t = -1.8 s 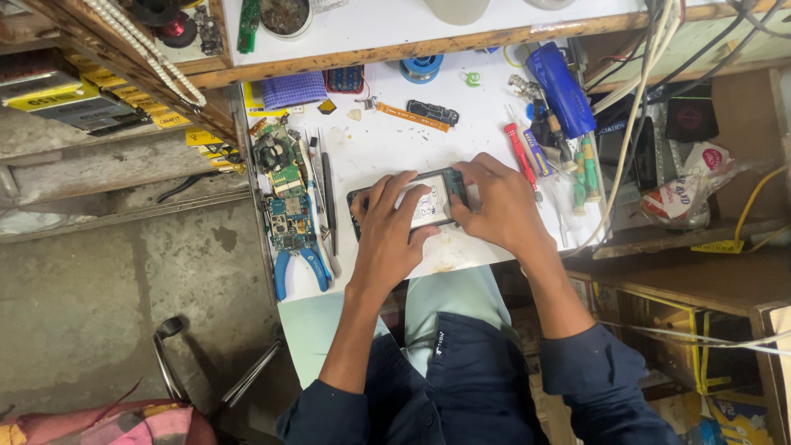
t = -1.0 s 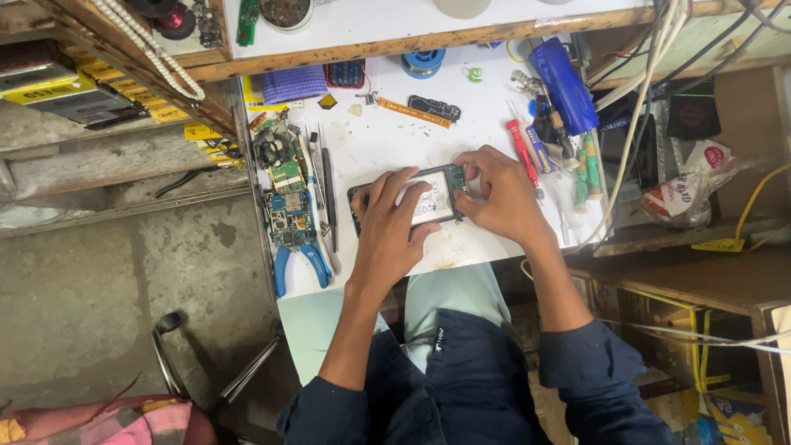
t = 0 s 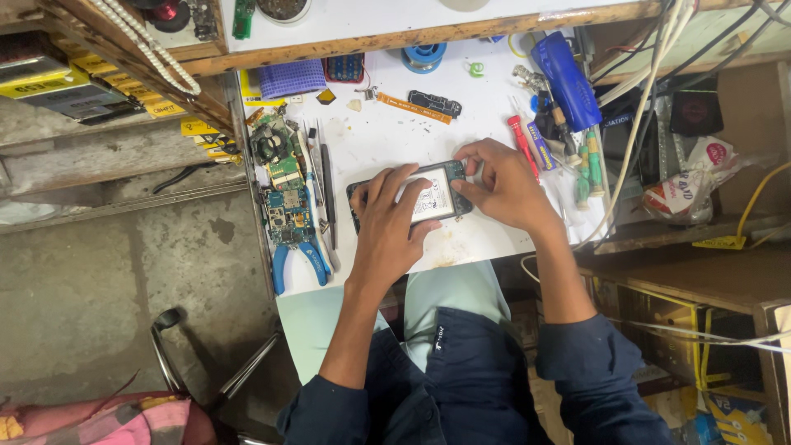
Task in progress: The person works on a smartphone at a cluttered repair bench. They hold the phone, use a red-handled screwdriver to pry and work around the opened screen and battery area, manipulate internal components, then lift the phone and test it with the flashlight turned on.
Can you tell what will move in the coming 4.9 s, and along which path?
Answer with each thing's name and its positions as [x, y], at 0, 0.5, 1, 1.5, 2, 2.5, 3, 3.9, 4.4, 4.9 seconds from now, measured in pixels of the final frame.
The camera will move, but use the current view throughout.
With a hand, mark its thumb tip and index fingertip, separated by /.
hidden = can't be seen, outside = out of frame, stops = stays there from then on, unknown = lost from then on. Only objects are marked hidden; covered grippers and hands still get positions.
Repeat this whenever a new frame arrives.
black smartphone with open back: [409, 197] [411, 196] [411, 196] [410, 197] [411, 197] [412, 196] [412, 197] [419, 212] [421, 172] [408, 187]
left hand: [437, 227]/[426, 185] [438, 228]/[427, 186] [439, 228]/[428, 186] [438, 228]/[428, 186] [438, 228]/[428, 186] [438, 228]/[428, 186] [438, 228]/[429, 195] [396, 204]/[352, 170] [385, 207]/[344, 185] [374, 190]/[400, 163]
right hand: [458, 189]/[458, 161] [463, 183]/[460, 161] [460, 178]/[459, 159] [459, 187]/[460, 162] [460, 186]/[460, 162] [465, 182]/[457, 158] [457, 191]/[460, 162] [468, 215]/[464, 197] [476, 195]/[476, 176] [460, 220]/[463, 206]

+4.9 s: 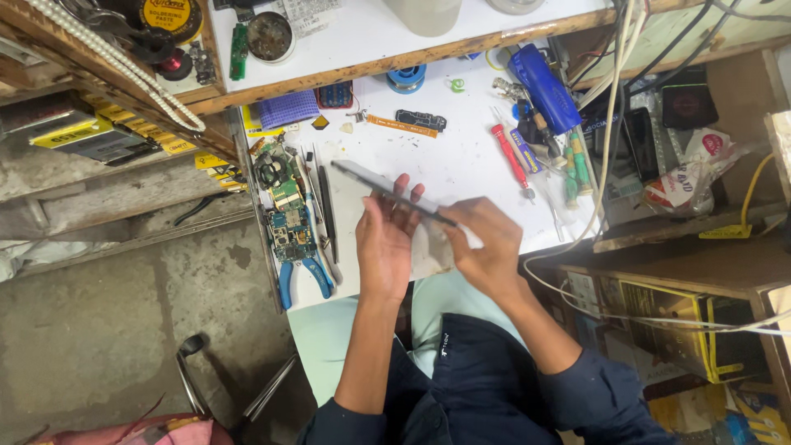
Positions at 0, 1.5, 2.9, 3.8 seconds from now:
black smartphone with open back: [395, 198] [386, 200] [375, 205] [372, 204]
left hand: [364, 203]/[389, 177] [351, 202]/[403, 185] [341, 200]/[389, 176] [327, 202]/[386, 172]
right hand: [447, 226]/[447, 212] [393, 254]/[402, 212] [408, 229]/[423, 209] [497, 212]/[500, 213]

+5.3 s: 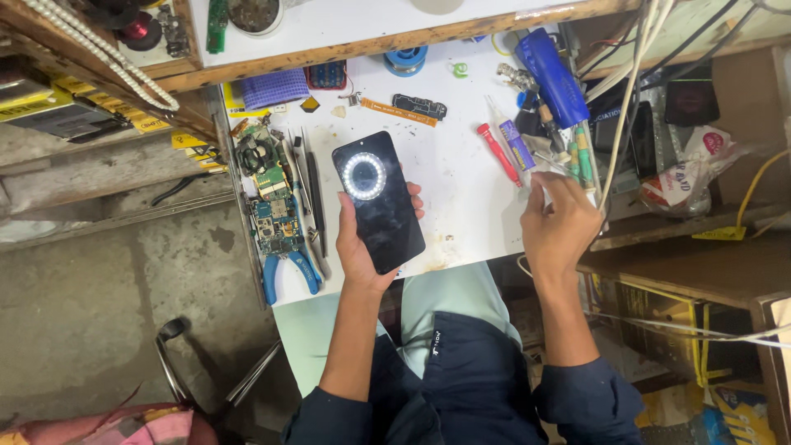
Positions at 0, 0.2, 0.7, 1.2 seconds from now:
right hand: [537, 184]/[536, 172] [534, 191]/[533, 181] [546, 179]/[549, 172] [549, 172]/[554, 168]

